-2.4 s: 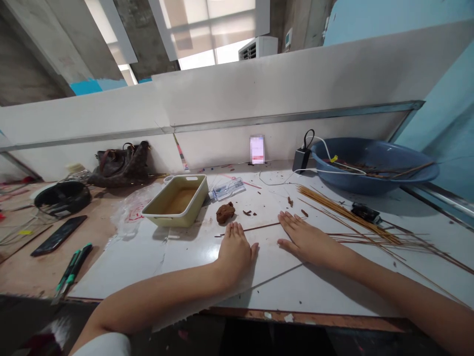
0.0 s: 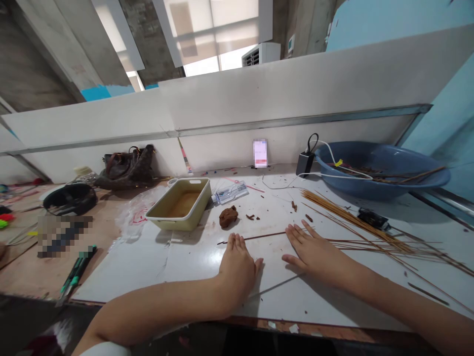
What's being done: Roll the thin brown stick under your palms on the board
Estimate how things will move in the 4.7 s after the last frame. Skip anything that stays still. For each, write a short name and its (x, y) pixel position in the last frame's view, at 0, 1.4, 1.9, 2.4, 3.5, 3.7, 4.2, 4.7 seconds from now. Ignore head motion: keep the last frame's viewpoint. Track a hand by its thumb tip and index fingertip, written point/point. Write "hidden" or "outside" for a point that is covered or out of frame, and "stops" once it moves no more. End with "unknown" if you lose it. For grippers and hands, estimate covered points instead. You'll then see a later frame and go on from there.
left hand: (257, 255)/(246, 237) (273, 254)/(264, 232) (268, 257)/(259, 235) (268, 260)/(256, 237) (264, 258)/(251, 236) (262, 252)/(249, 232) (261, 256)/(248, 234) (263, 260)/(247, 235)
right hand: (282, 256)/(279, 227) (271, 259)/(266, 232) (274, 259)/(268, 233) (277, 261)/(274, 233) (279, 259)/(277, 233) (279, 252)/(276, 227) stops

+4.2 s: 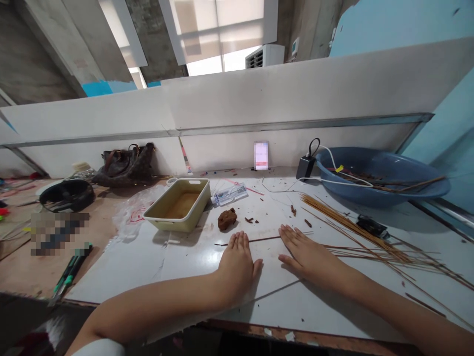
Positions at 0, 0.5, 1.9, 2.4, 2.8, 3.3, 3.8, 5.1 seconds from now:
left hand: (260, 260)/(247, 237) (262, 264)/(247, 238) (260, 261)/(243, 238) (261, 272)/(245, 248) (260, 267)/(248, 242) (268, 261)/(259, 237) (270, 268)/(262, 243) (270, 271)/(257, 246)

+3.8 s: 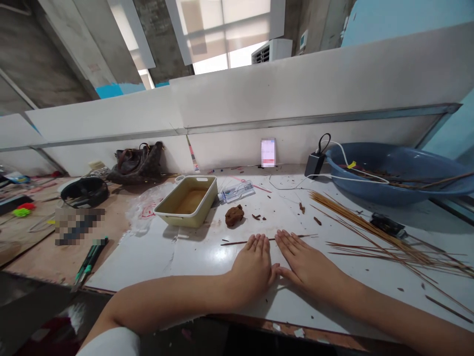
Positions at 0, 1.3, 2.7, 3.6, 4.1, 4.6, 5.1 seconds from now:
left hand: (277, 265)/(268, 239) (276, 267)/(264, 242) (271, 261)/(256, 238) (264, 258)/(253, 237) stops
right hand: (275, 269)/(272, 237) (276, 266)/(275, 239) (278, 257)/(276, 232) (279, 259)/(277, 232) (280, 257)/(278, 227) stops

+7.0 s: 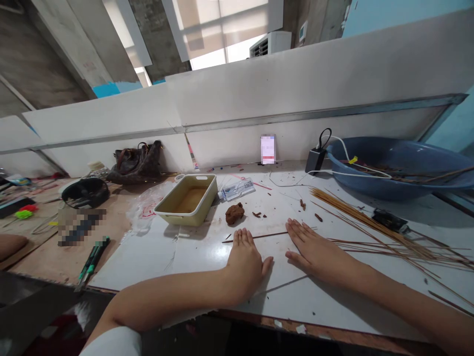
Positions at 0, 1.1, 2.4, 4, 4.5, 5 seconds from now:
left hand: (269, 259)/(251, 236) (273, 270)/(252, 242) (278, 261)/(265, 236) (275, 261)/(261, 236) (268, 256)/(257, 232) (275, 255)/(269, 231)

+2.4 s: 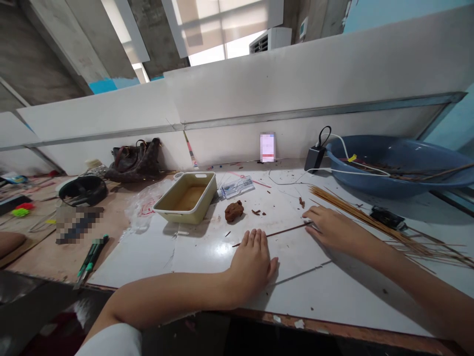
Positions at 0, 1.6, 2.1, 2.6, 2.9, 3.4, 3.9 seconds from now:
left hand: (276, 258)/(264, 233) (274, 258)/(260, 233) (267, 253)/(256, 229) (274, 252)/(268, 228) (277, 251)/(272, 228) (275, 250)/(265, 227) (270, 253)/(256, 229)

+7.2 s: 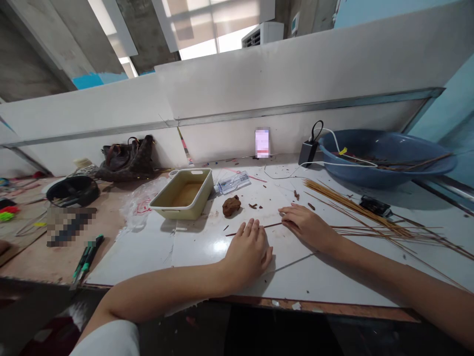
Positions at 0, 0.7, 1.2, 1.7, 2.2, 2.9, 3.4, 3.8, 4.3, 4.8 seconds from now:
left hand: (271, 249)/(264, 228) (269, 241)/(263, 221) (264, 237)/(256, 219) (263, 242)/(251, 222) (261, 242)/(249, 222) (258, 239)/(244, 220) (257, 241)/(246, 222) (255, 240)/(244, 223) (253, 233)/(240, 218) (276, 240)/(268, 220)
right hand: (284, 221)/(278, 222) (273, 235)/(266, 218) (272, 242)/(266, 218) (275, 243)/(268, 218) (276, 240)/(271, 217) (276, 237)/(273, 215) (280, 241)/(275, 214) (282, 240)/(277, 216) (293, 181)/(282, 173) (276, 239)/(271, 217)

